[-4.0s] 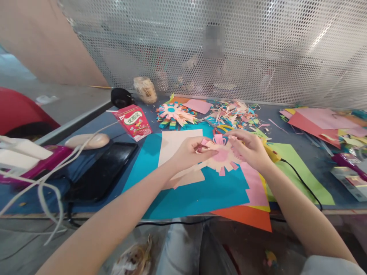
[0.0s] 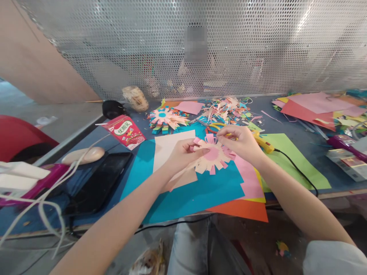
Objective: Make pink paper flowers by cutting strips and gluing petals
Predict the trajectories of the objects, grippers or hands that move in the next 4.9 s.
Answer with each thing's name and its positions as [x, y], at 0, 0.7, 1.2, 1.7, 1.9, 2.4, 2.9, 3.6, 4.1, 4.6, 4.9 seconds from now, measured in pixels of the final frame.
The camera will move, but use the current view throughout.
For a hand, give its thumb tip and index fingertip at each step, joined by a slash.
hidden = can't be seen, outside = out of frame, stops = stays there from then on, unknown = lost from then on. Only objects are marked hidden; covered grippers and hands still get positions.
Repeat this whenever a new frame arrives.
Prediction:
pink and peach paper flower: [212, 154] [214, 159] [213, 159] [210, 147] [203, 140] [205, 140] [205, 140] [207, 147] [209, 150] stops
left hand: [209, 151]/[205, 152] [213, 157]/[205, 157] [211, 156]/[205, 156] [204, 149]/[204, 149] [197, 147]/[204, 144] [199, 148]/[206, 147] [199, 146]/[206, 145] [205, 146]/[202, 148] stops
right hand: [218, 138]/[216, 140] [221, 141]/[221, 144] [221, 141]/[220, 144] [220, 139]/[217, 143] [220, 143]/[213, 141] [222, 144]/[217, 149] [222, 143]/[221, 148] [218, 143]/[210, 130] [216, 142]/[212, 133] [216, 142]/[212, 136] [216, 141]/[213, 137]

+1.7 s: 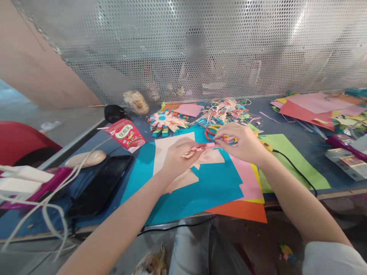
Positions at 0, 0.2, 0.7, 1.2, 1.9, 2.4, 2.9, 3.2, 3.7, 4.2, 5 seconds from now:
pink and peach paper flower: [208, 149] [200, 141] [199, 142] [198, 142] [202, 149] [207, 152] [208, 153] [207, 153] [201, 148] stops
left hand: [203, 151]/[202, 151] [196, 149]/[202, 146] [198, 149]/[204, 148] [197, 147]/[204, 146] [203, 148]/[201, 150] [204, 148]/[202, 150] [204, 149]/[200, 152] [204, 149]/[201, 152] [199, 151]/[203, 148] [198, 151]/[203, 146] [198, 140]/[192, 144]
right hand: [217, 141]/[215, 145] [218, 145]/[210, 142] [220, 146]/[215, 150] [220, 144]/[218, 149] [216, 144]/[207, 132] [214, 143]/[210, 135] [214, 143]/[210, 138] [214, 142]/[210, 139] [216, 144]/[209, 141] [217, 145]/[211, 144] [220, 134]/[213, 125]

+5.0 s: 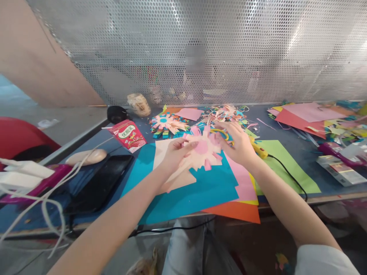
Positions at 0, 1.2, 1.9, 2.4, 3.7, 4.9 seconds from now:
pink and peach paper flower: [201, 147] [173, 145] [162, 148] stops
yellow hot glue gun: [259, 150] [248, 143] [247, 128] [234, 120] [227, 117] [242, 123]
blue paper strip: hidden hidden hidden [198, 140] [194, 134] [198, 133]
left hand: [197, 143]/[191, 146] [162, 133]/[159, 126] [199, 150]/[206, 149] [200, 145]/[199, 141] [194, 140]/[192, 137] [196, 140]/[193, 136]
right hand: [218, 137]/[212, 129] [248, 149]/[256, 143] [245, 137]/[251, 135] [230, 134]/[242, 124] [230, 134]/[232, 125] [238, 135]/[249, 127]

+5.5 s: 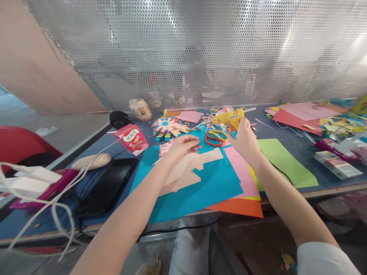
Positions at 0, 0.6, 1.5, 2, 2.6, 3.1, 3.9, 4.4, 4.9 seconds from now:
pink and peach paper flower: [165, 150] [165, 150] [165, 150] [165, 150] [165, 150] [165, 150] [165, 150] [165, 150] [175, 149]
yellow hot glue gun: [231, 118] [232, 116] [240, 111] [223, 118] [224, 118] [234, 119] [259, 134] stops
blue paper strip: [200, 136] [199, 135] [200, 134] [198, 133] [197, 132] [197, 130] [195, 129] [198, 130] [208, 133]
left hand: [201, 142]/[198, 140] [200, 140]/[197, 139] [201, 140]/[198, 139] [201, 140]/[197, 139] [199, 139]/[196, 138] [197, 136]/[194, 135] [195, 134]/[192, 134] [198, 136]/[196, 135] [176, 142]/[169, 143]
right hand: [230, 132]/[236, 125] [234, 130]/[238, 121] [237, 125]/[246, 116] [229, 133]/[230, 125] [230, 133]/[229, 124] [236, 130]/[240, 123] [230, 130]/[227, 132] [204, 130]/[203, 132] [211, 134]/[215, 130]

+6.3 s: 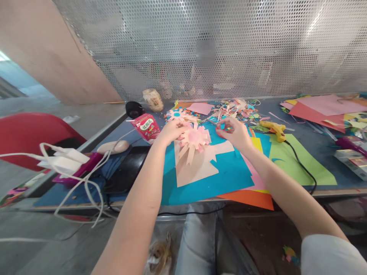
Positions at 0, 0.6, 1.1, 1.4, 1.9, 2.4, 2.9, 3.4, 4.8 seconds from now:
pink and peach paper flower: [194, 137] [203, 118] [210, 119] [208, 121] [207, 120] [207, 120] [207, 119] [209, 121] [210, 120]
blue paper strip: [217, 124] [231, 109] [226, 121] [223, 123] [220, 126] [220, 126] [221, 126] [222, 128] hidden
left hand: [189, 129]/[186, 129] [196, 120]/[194, 118] [205, 134]/[210, 134] [203, 133]/[206, 136] stops
right hand: [219, 131]/[218, 126] [233, 117]/[235, 110] [238, 125]/[230, 120] [234, 127]/[228, 123] [232, 129]/[224, 126] [231, 130]/[223, 129] [231, 131]/[223, 126] [230, 131]/[219, 121] [232, 130]/[217, 124]

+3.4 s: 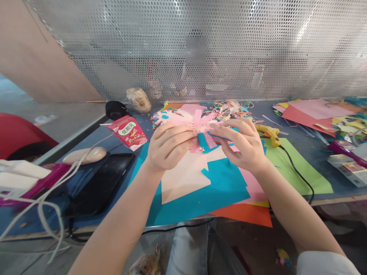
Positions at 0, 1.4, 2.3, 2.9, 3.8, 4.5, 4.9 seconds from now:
pink and peach paper flower: [198, 128] [199, 128] [199, 127] [206, 133] [211, 142] [207, 134] [203, 130]
yellow hot glue gun: [270, 133] [270, 133] [270, 133] [270, 133] [270, 133] [266, 131] [273, 107]
blue paper strip: [214, 135] hidden hidden [212, 114] [218, 125] hidden hidden
left hand: [191, 143]/[195, 146] [190, 142]/[194, 145] [192, 141]/[196, 143] [198, 131]/[191, 127] [205, 140]/[199, 133] [201, 142]/[205, 140] [197, 139]/[204, 139]
right hand: [223, 139]/[210, 128] [226, 138]/[208, 131] [225, 140]/[211, 130] [229, 132]/[233, 110] [225, 129]/[225, 118] [262, 135]/[274, 133] [266, 121]/[279, 114]

